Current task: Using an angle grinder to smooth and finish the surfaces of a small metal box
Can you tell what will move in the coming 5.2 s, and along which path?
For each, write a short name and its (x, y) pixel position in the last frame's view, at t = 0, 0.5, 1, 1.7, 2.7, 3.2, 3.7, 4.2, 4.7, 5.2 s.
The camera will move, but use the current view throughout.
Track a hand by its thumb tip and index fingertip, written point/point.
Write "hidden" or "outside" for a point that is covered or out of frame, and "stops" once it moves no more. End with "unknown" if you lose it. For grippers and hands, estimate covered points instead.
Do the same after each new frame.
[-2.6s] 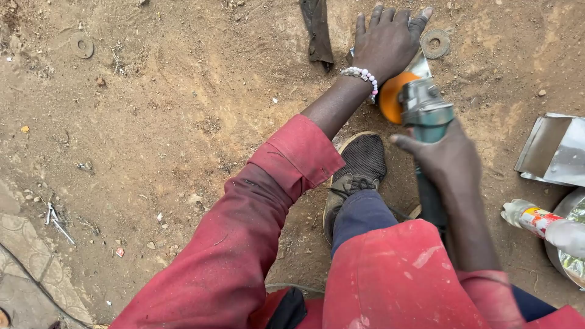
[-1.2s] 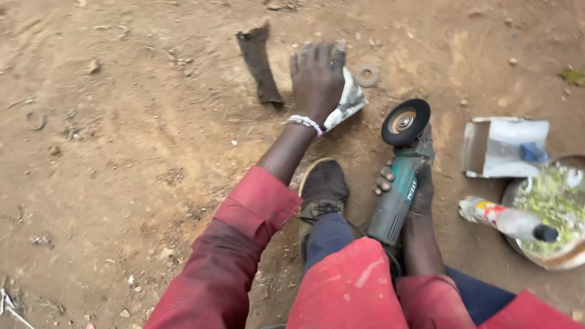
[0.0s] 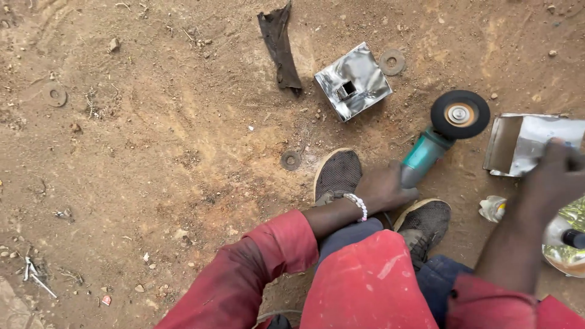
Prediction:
teal angle grinder with orange disc: (424, 154) (421, 158) (427, 159) (427, 159) (427, 159) (427, 159) (427, 159) (427, 164) (448, 149) (405, 167)
blue polishing compound block: (557, 143) (561, 115) (565, 87) hidden (362, 104) hidden hidden hidden hidden hidden
left hand: (415, 191)/(398, 173) (412, 193)/(391, 175) (367, 140)/(366, 133) (377, 38)/(365, 37) (365, 37)/(354, 12) (364, 34)/(357, 18) (369, 33)/(358, 17) (364, 29)/(355, 14) (430, 208)/(430, 180) (402, 225)/(407, 215)
right hand: (551, 140)/(551, 149) (535, 141)/(547, 138) (536, 87)/(546, 91) (368, 114)/(365, 104) (364, 78)/(362, 83) unknown

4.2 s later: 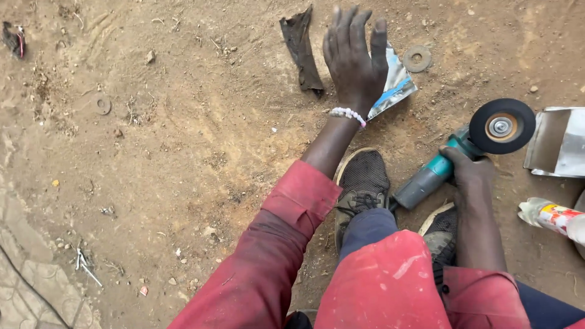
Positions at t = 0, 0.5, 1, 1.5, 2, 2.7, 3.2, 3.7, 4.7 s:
teal angle grinder with orange disc: (446, 163) (442, 144) (407, 164) (391, 156) (399, 144) (405, 139) (420, 132) (411, 142) (380, 163)
left hand: (380, 28)/(372, 14) (455, 209)/(457, 181) (426, 228)/(432, 217) (424, 223)/(438, 204) (412, 25)/(398, 28) (414, 33)/(402, 36) (413, 32)/(400, 36) stops
right hand: (442, 146)/(457, 147) (457, 132)/(492, 113) (460, 175)/(429, 151) (459, 168)/(440, 140) (407, 153)/(436, 132) (378, 158)/(419, 137) (390, 147)/(439, 127) (380, 151)/(418, 132) (373, 167)/(399, 150)

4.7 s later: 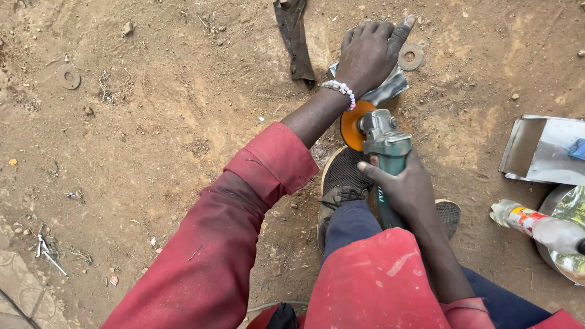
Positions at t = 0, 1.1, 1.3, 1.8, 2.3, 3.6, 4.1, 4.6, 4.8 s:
teal angle grinder with orange disc: (390, 166) (369, 159) (387, 152) (418, 133) (387, 144) (427, 110) (423, 109) (435, 115) (432, 128)
left hand: (409, 29)/(397, 32) (407, 35)/(398, 31) (414, 30)/(399, 33) (412, 30)/(397, 36) (412, 30)/(398, 32) (407, 33)/(393, 29) (412, 31)/(396, 20) stops
right hand: (362, 165)/(387, 150) (341, 164)/(377, 150) (356, 153)/(395, 140) (384, 138)/(429, 122) (359, 153)/(402, 135) (399, 113)/(447, 101) (394, 111)/(443, 101) (404, 115)/(453, 107) (403, 128)/(451, 119)

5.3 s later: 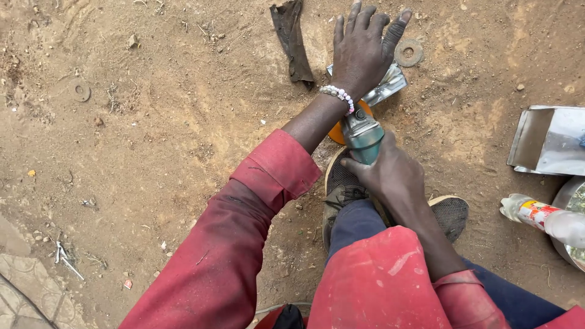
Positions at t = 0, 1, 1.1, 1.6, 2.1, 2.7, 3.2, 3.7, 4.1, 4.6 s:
teal angle grinder with orange disc: (368, 154) (370, 158) (360, 161) (385, 158) (430, 125) (422, 116) (427, 105) (456, 158) (436, 160) (429, 150)
left hand: (405, 29)/(389, 22) (405, 28)/(391, 28) (404, 28)/(389, 25) (401, 32)/(390, 24) (401, 33)/(389, 24) (398, 29)/(387, 19) (403, 28)/(388, 20) (384, 79)/(352, 48) (359, 85)/(359, 73) (395, 17)/(387, 21)
right hand: (342, 161)/(382, 144) (342, 167)/(382, 148) (335, 170)/(374, 150) (357, 166)/(392, 136) (396, 125)/(436, 98) (390, 122)/(436, 98) (388, 107)/(442, 94) (443, 146)/(450, 132) (417, 156)/(429, 143) (402, 140)/(423, 133)

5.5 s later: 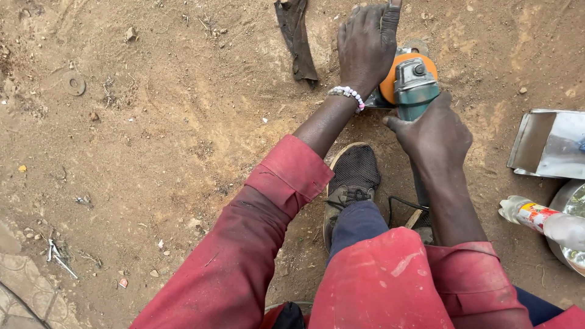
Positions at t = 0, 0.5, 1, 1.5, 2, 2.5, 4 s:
teal angle grinder with orange disc: (416, 115) (407, 118) (434, 110) (434, 118) (428, 143) (430, 103) (423, 137)
right hand: (385, 118)/(435, 108) (378, 122)/(427, 109) (402, 113)/(455, 104) (400, 118)/(454, 111) (395, 143)/(435, 133) (393, 103)/(442, 89) (389, 139)/(414, 118)

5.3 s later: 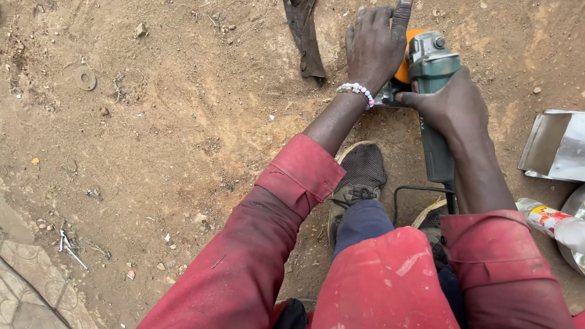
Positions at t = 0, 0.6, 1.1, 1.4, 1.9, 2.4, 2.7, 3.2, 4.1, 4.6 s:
teal angle grinder with orange disc: (434, 95) (427, 133) (424, 119) (416, 135) (419, 111) (425, 112) (416, 97) (425, 94) (416, 103) (433, 108)
left hand: (403, 30)/(392, 14) (401, 28)/(392, 14) (402, 20)/(393, 13) (401, 18)/(393, 14) (399, 19)/(390, 13) (399, 13)/(390, 13) (398, 16)/(385, 13) (398, 12)/(390, 12) (398, 23)/(389, 12) (401, 18)/(391, 12)
right hand: (397, 96)/(428, 86) (391, 132)/(444, 117) (388, 124)/(437, 105) (382, 140)/(431, 127) (384, 115)/(433, 101) (389, 114)/(434, 101) (382, 101)/(431, 86) (395, 98)/(449, 83) (383, 105)/(433, 95) (394, 103)/(451, 96)

